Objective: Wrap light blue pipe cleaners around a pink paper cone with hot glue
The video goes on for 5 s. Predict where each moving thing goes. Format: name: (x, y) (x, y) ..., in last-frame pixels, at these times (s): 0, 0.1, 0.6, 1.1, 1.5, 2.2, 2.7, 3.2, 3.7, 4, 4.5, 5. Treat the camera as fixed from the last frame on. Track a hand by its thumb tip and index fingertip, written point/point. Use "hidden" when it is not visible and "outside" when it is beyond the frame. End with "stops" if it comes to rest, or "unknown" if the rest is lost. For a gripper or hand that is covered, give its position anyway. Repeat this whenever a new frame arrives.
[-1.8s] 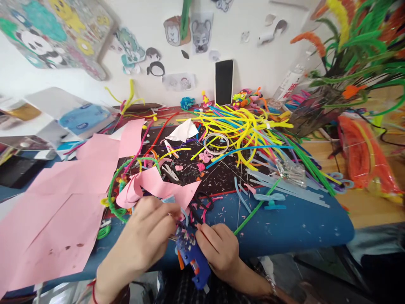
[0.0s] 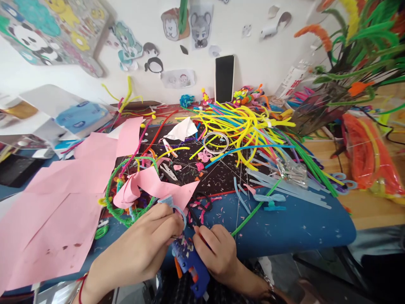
blue hot glue gun: (192, 265) (191, 263) (191, 265) (190, 270) (190, 264) (189, 269) (188, 261) (232, 248) (207, 248) (200, 255) (195, 257) (192, 259)
silver metal hair clip: (177, 238) (173, 236) (171, 239) (169, 242) (167, 244) (172, 246) (170, 224) (164, 181) (173, 209) (177, 234) (182, 236) (176, 230)
left hand: (166, 228)/(178, 243) (164, 225)/(175, 243) (168, 228)/(182, 243) (166, 233)/(179, 251) (161, 235)/(175, 246) (166, 237)/(177, 251) (168, 212)/(165, 230) (165, 181)/(154, 198) (178, 208)/(165, 228) (173, 230)/(183, 241) (174, 228)/(172, 246) (172, 226)/(171, 241)
right hand: (197, 235)/(192, 237) (198, 236)/(193, 237) (196, 236)/(192, 239) (195, 235)/(190, 241) (195, 237)/(191, 238) (193, 236)/(189, 241) (195, 237)/(190, 240) (225, 236)/(222, 242) (209, 236)/(204, 231) (204, 242)/(195, 232) (204, 239)/(194, 234) (198, 249)/(192, 236)

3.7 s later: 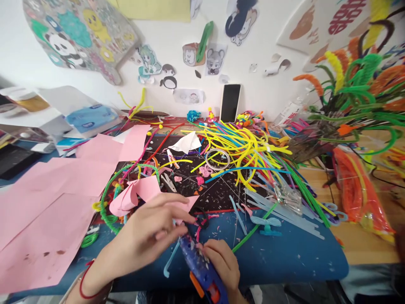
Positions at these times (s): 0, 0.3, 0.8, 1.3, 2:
blue hot glue gun: (202, 270) (195, 277) (188, 279) (185, 281) (185, 280)
silver metal hair clip: (175, 224) (176, 251) (180, 254) (174, 246) (169, 257)
left hand: (180, 222)/(167, 243) (172, 245)/(182, 259) (172, 244)/(169, 264) (170, 242)/(167, 258) (172, 240)/(164, 263)
right hand: (206, 257)/(200, 251) (200, 263)/(191, 251) (199, 259)/(189, 252) (193, 269)/(187, 255) (190, 263)/(186, 252)

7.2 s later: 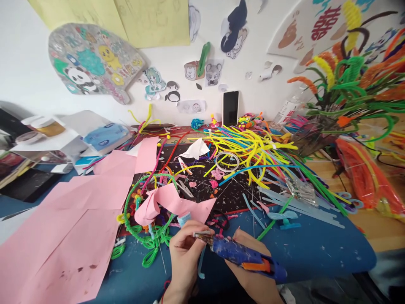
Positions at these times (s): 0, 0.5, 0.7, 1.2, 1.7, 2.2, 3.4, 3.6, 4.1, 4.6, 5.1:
silver metal hair clip: (200, 235) (199, 234) (200, 233) (200, 235) (199, 235) (198, 234) (195, 234) (194, 235) (195, 238) (193, 238) (187, 241)
left hand: (207, 233)/(205, 231) (206, 234)/(204, 232) (205, 234)/(204, 232) (207, 236)/(204, 234) (207, 237)/(204, 235) (205, 236)/(203, 235) (201, 235)/(200, 236) (200, 236)/(199, 236) (199, 239)/(199, 238) (198, 239)/(198, 238) (194, 239)/(194, 238)

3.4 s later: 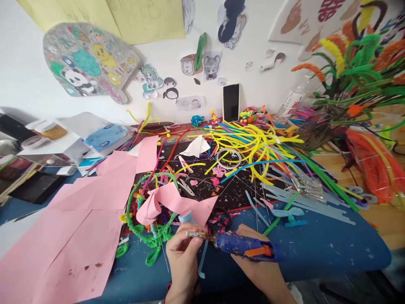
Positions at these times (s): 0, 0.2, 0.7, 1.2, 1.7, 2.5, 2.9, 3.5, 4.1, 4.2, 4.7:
blue hot glue gun: (246, 247) (247, 247) (246, 245) (244, 245) (248, 247) (241, 245) (246, 242) (240, 243) (240, 244) (240, 244) (239, 241)
silver metal hair clip: (195, 234) (194, 235) (195, 238) (193, 238) (187, 241) (187, 240) (183, 239) (184, 239) (183, 239) (183, 239) (145, 250)
left hand: (201, 235)/(201, 236) (200, 236)/(200, 235) (199, 239)/(200, 237) (198, 239)/(198, 238) (193, 239)/(194, 237) (192, 239)/(193, 239) (189, 238)/(190, 236) (188, 239)/(190, 237) (188, 239)/(189, 238) (187, 239)/(188, 238) (153, 250)/(155, 251)
right hand: (230, 238)/(241, 258) (229, 243)/(235, 253) (228, 241)/(235, 253) (227, 238)/(237, 256) (228, 246)/(235, 253) (226, 239)/(231, 254) (226, 243)/(232, 248) (223, 239)/(232, 253) (225, 237)/(232, 253) (225, 237)/(234, 255) (224, 239)/(228, 250)

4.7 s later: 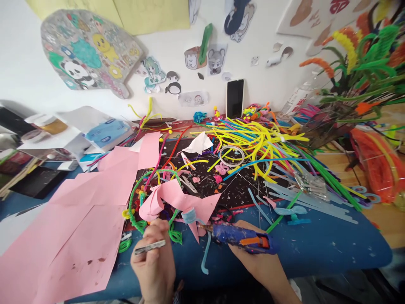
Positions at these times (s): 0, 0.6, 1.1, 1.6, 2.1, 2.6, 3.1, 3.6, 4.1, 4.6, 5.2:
blue hot glue gun: (243, 238) (237, 214) (233, 211) stops
silver metal hair clip: (150, 247) (141, 237) (178, 231) (207, 237) (220, 235) (205, 235) (246, 223) (245, 221) (257, 218) (269, 221) (269, 218)
blue pipe cleaner ornament with pink tip: (294, 215) (294, 215) (294, 215) (294, 215) (294, 215) (294, 215) (293, 225) (306, 215) (292, 212) (288, 214) (284, 215)
left hand: (158, 246)/(160, 247) (142, 239)/(149, 236) (182, 235)/(182, 232) (212, 243)/(210, 239) (226, 238)/(220, 236) (214, 238)/(206, 236) (254, 228)/(243, 224) (252, 225)/(241, 221) (261, 223)/(253, 221) (274, 225)/(273, 226) (273, 223)/(273, 222)
right hand: (228, 237)/(232, 246) (240, 228)/(241, 213) (205, 247)/(206, 215) (236, 256)/(230, 253) (318, 287)/(313, 291) (353, 231)/(335, 221) (304, 230)/(309, 237) (309, 218)/(303, 215) (304, 204)/(286, 209) (300, 209)/(284, 208) (295, 212)/(287, 217)

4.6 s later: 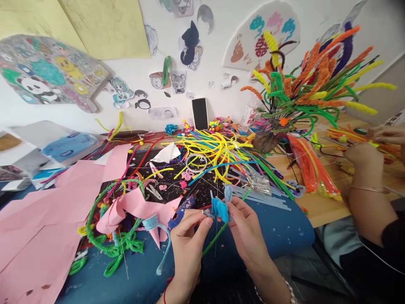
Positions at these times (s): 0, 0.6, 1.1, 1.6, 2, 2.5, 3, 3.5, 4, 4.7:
silver metal hair clip: (208, 215) (211, 212) (211, 213) (212, 214) (213, 215) (213, 218) (213, 219) (215, 222) hidden hidden
blue pipe cleaner ornament with pink tip: (221, 207) (220, 209) (219, 209) (219, 210) (220, 209) (218, 210) (216, 210) (218, 212) (219, 213) (216, 217)
left hand: (212, 218)/(211, 219) (213, 216)/(212, 216) (213, 217)/(212, 215) (212, 218)/(213, 212) (208, 222)/(211, 208) (206, 223)/(211, 214) (207, 223)/(212, 217) (209, 223)/(214, 219) (208, 223)/(214, 220) (205, 226)/(211, 225)
right hand: (225, 201)/(222, 203) (224, 204)/(224, 210) (222, 205)/(223, 211) (221, 204)/(222, 211) (221, 203)/(224, 211) (218, 203)/(222, 211) (215, 204)/(218, 210) (213, 209)/(219, 213) (217, 208)/(223, 215) (214, 218)/(214, 212)

